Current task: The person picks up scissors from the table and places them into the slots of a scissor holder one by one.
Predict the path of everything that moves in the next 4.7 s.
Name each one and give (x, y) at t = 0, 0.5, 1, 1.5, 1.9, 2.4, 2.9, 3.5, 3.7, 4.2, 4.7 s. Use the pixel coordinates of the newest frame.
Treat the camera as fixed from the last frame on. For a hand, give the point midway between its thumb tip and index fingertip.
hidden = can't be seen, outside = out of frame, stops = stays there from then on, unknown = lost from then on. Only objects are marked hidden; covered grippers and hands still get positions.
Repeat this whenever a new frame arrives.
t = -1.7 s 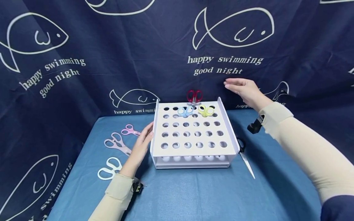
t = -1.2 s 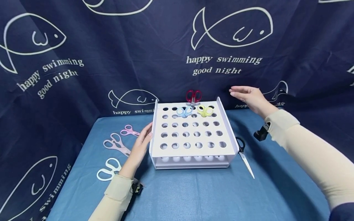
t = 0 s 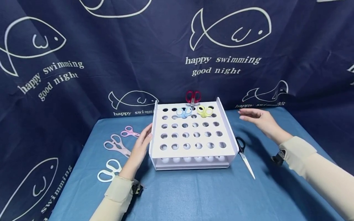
right hand: (243, 113) (244, 123) (245, 131) (245, 135) (244, 137) (244, 139) (242, 141) (243, 140) (243, 141) (243, 142) (247, 142)

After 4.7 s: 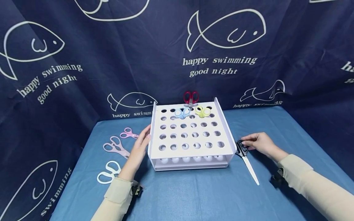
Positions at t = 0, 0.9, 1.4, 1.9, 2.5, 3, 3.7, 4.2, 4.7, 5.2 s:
black-handled scissors: (244, 158) (247, 152) (247, 139) (248, 125) (249, 107) (248, 94) (239, 85) (228, 81) (214, 80) (200, 79)
right hand: (245, 141) (250, 134) (255, 121) (259, 107) (263, 89) (267, 76) (259, 65) (246, 62) (231, 60) (214, 59)

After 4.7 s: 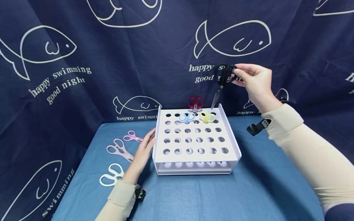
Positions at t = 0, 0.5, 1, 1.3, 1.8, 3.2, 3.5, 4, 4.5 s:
black-handled scissors: (221, 86) (206, 84) (194, 86) (189, 86) (182, 89) (176, 103) (176, 106) stops
right hand: (237, 67) (221, 66) (208, 68) (201, 69) (194, 74) (185, 91) (184, 94) (183, 96) (183, 97)

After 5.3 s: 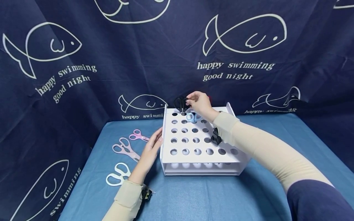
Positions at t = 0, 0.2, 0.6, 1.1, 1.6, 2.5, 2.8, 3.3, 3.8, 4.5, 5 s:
right hand: (190, 100) (190, 101) (191, 102) (191, 102) (190, 102) (190, 95) (192, 90) (203, 84) (222, 83) (245, 92) (258, 99)

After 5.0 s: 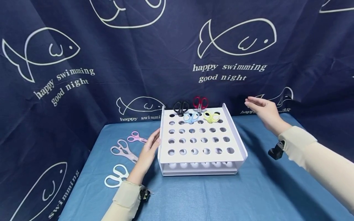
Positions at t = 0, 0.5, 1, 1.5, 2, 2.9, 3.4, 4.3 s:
right hand: (251, 99) (252, 109) (246, 116) (244, 120) (242, 122) (239, 125) stops

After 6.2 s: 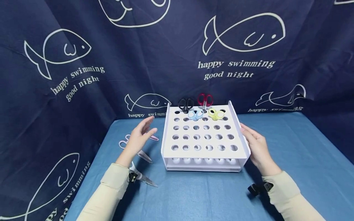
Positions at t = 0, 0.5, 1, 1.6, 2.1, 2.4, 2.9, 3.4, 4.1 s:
small bright pink scissors: (153, 138) (153, 138) (153, 138) (153, 138) (153, 138) (153, 138) (153, 138) (144, 131) (143, 130)
left hand: (158, 122) (148, 121) (140, 120) (137, 124) (139, 129) stops

